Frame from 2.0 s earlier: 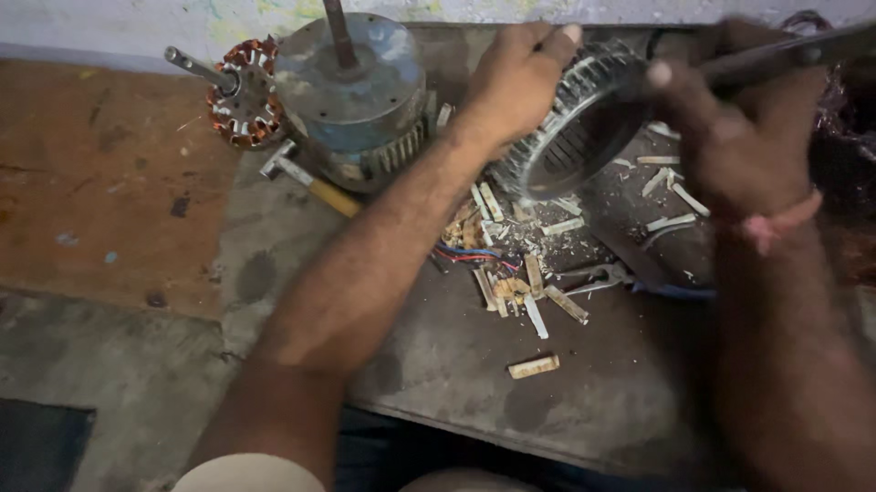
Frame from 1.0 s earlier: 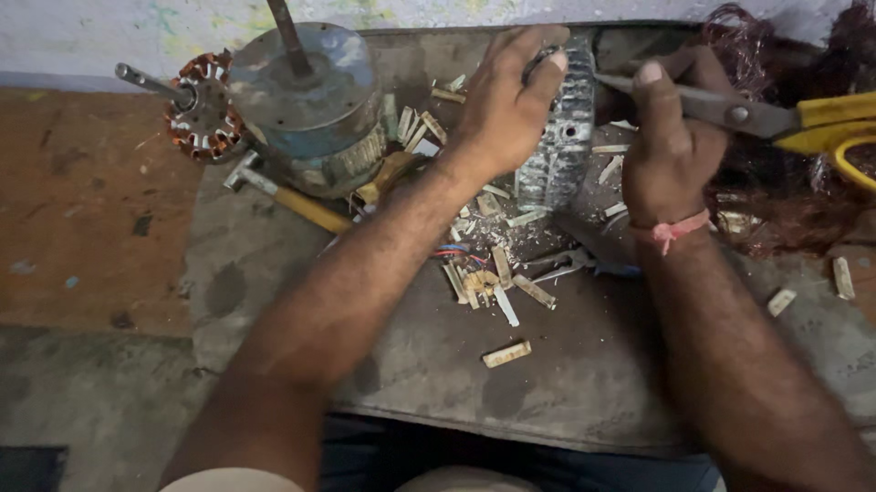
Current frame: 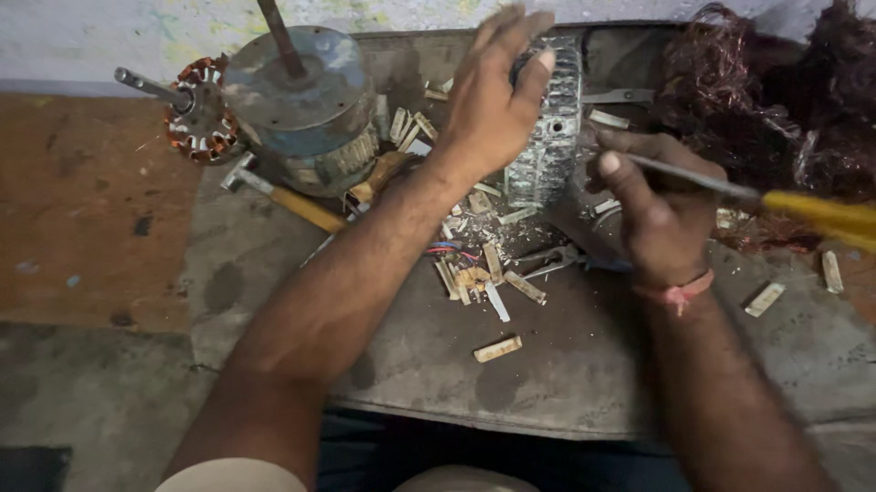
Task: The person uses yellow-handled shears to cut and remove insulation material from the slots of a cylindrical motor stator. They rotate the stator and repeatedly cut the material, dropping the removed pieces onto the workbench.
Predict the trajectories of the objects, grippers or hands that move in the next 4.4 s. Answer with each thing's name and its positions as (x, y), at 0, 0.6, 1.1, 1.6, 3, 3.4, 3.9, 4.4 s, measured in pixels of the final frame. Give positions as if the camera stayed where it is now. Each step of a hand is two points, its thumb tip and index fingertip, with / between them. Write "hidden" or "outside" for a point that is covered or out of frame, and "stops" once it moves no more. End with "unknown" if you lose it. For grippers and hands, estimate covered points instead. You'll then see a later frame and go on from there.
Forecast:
yellow-handled shears: (766, 201) (769, 128) (764, 149) (760, 153) (778, 105) (776, 121) (774, 100) (769, 62)
left hand: (545, 57)/(541, 17) (548, 78)/(555, 40) (546, 77)/(555, 39) (544, 76)/(553, 38) (547, 78)/(561, 40) (546, 80)/(562, 41) (548, 82)/(564, 46) (551, 84)/(567, 47)
right hand: (606, 156)/(601, 145) (601, 100)/(613, 101) (605, 96)/(615, 107) (597, 112)/(612, 119) (615, 103)/(635, 100) (613, 94)/(632, 97) (619, 81)/(638, 86) (615, 52)/(637, 51)

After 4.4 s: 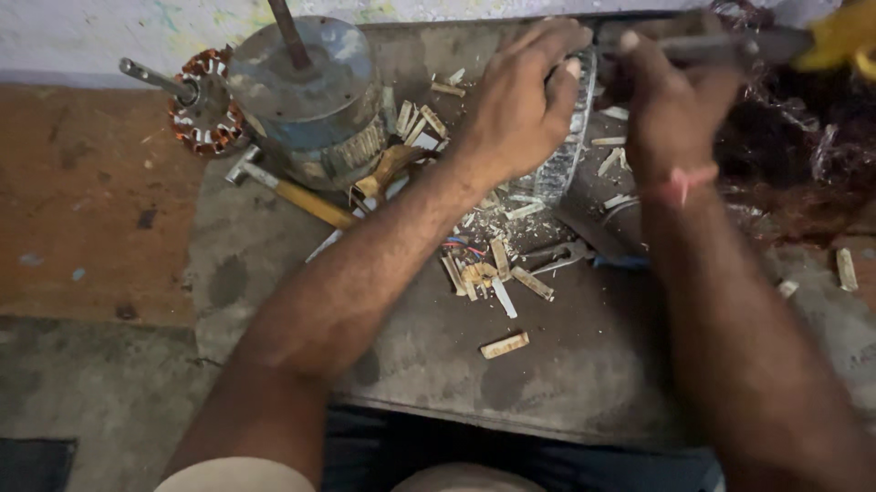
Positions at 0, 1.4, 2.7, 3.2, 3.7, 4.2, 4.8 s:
yellow-handled shears: (791, 46) (786, 139) (791, 71) (755, 36) (748, 26) (741, 28) (759, 26)
right hand: (629, 38)/(652, 37) (615, 106)/(639, 123) (620, 63)/(644, 71) (617, 81)/(623, 86) (623, 42)/(621, 57) (617, 76)/(617, 81) (627, 37)/(642, 41)

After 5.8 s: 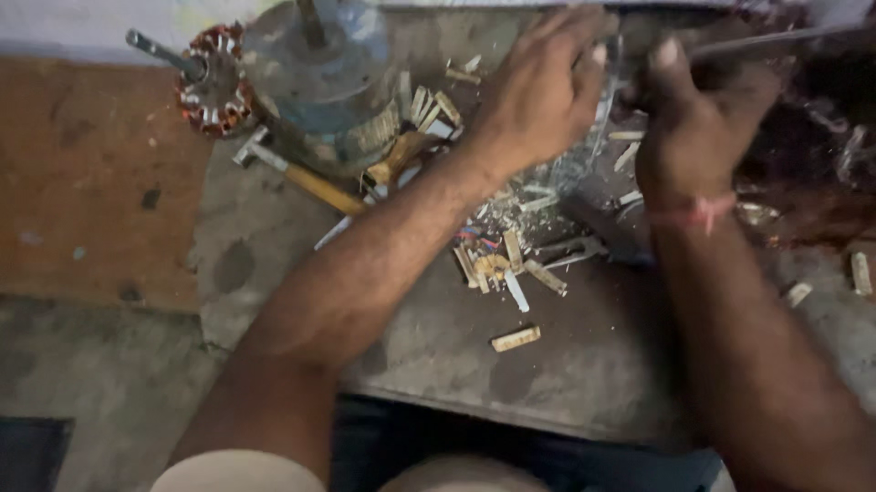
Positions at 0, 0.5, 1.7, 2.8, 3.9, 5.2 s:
yellow-handled shears: (801, 36) (823, 120) (804, 164) (815, 77) (818, 20) (769, 201)
left hand: (591, 59)/(603, 19) (609, 120)/outside (598, 48)/(602, 70) (605, 41)/(584, 3) (601, 44)/(584, 10) (607, 40)/(590, 9)
right hand: (656, 32)/(664, 42) (673, 125)/(659, 133) (661, 129)/(654, 123) (655, 52)/(663, 65) (669, 27)/(712, 15) (614, 147)/(619, 157)

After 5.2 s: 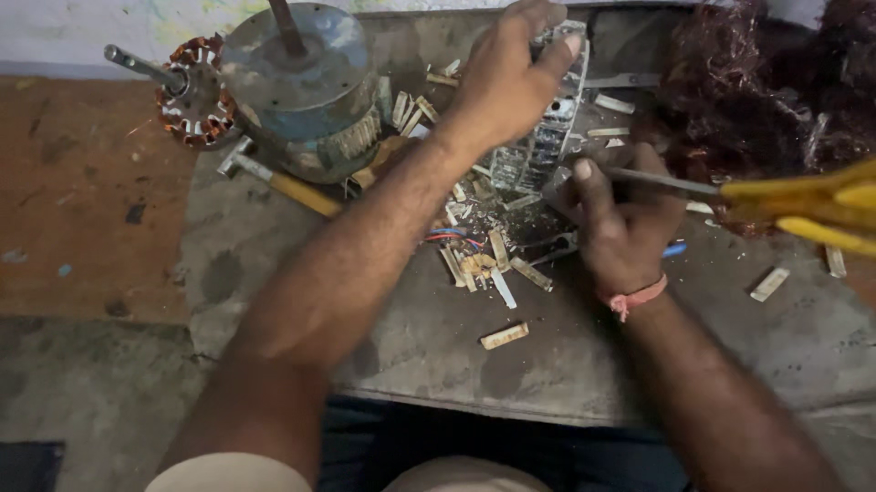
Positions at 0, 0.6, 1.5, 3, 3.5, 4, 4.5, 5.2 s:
cylindrical metal motor stator: (543, 109) (540, 108) (541, 111) (533, 99) (533, 93) (534, 98) stops
yellow-handled shears: (732, 193) (751, 138) (754, 129) outside outside (372, 7) outside outside
left hand: (574, 41)/(557, 12) (570, 45)/(554, 13) (567, 44)/(554, 14) outside (469, 22)/outside (506, 60)/(500, 59) (511, 36)/(507, 44) (521, 23)/(515, 32)
right hand: (583, 146)/(590, 156) (591, 120)/(592, 137) (590, 127)/(592, 137) (505, 154)/(525, 28) (502, 142)/(538, 27) (508, 144)/(541, 34) (506, 156)/(550, 35) (510, 151)/(556, 42)

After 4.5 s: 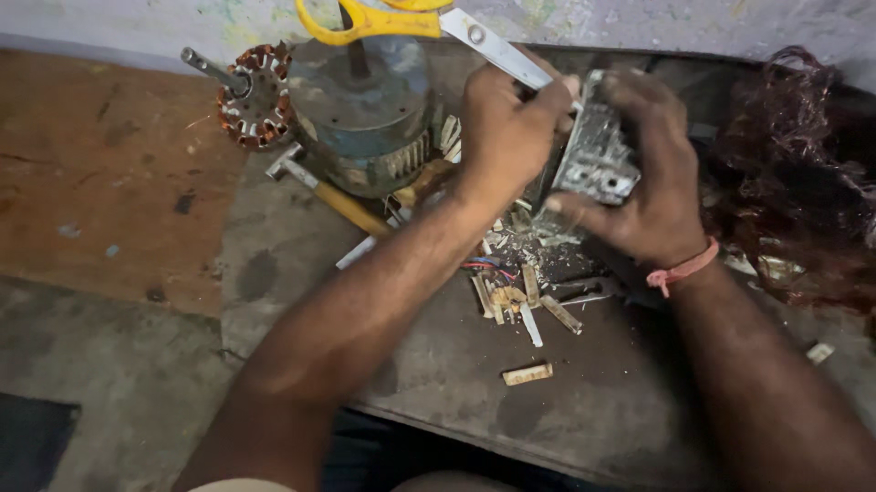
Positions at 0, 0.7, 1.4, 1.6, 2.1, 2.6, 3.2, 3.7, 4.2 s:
yellow-handled shears: (445, 21) (457, 29) (458, 30) (463, 31) (463, 43) (454, 82) (468, 59) (470, 62) (440, 109)
left hand: (573, 84)/(568, 90) (586, 72)/(577, 80) (580, 83)/(572, 85) (579, 78)/(569, 79) (584, 95)/(574, 93) (581, 129)/(574, 129) (590, 100)/(583, 98) (590, 105)/(579, 104) (557, 160)/(549, 159)
right hand: (554, 205)/(616, 92) (559, 202)/(622, 100) (558, 209)/(621, 104) (561, 202)/(621, 102) (566, 198)/(625, 99) (569, 189)/(630, 93) (566, 189)/(627, 93) (569, 187)/(628, 85) (563, 195)/(629, 87)

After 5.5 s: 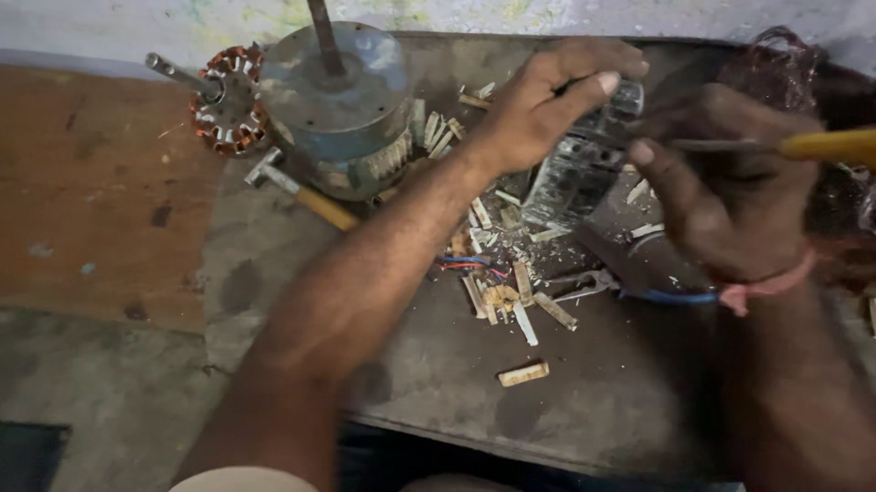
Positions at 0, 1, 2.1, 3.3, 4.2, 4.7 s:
cylindrical metal motor stator: (583, 156) (590, 156) (582, 148) (594, 152) (600, 148) (601, 147)
yellow-handled shears: (783, 146) (816, 216) (821, 133) (825, 133) (837, 27) (767, 21)
left hand: (612, 82)/(636, 71) (611, 86)/(637, 79) (603, 77)/(624, 67) (613, 79)/(627, 60) (615, 98)/(587, 39) (613, 93)/(578, 51)
right hand: (634, 131)/(638, 134) (661, 160)/(670, 164) (763, 139)/(736, 139) (674, 132)/(686, 130) outside outside/(755, 32)

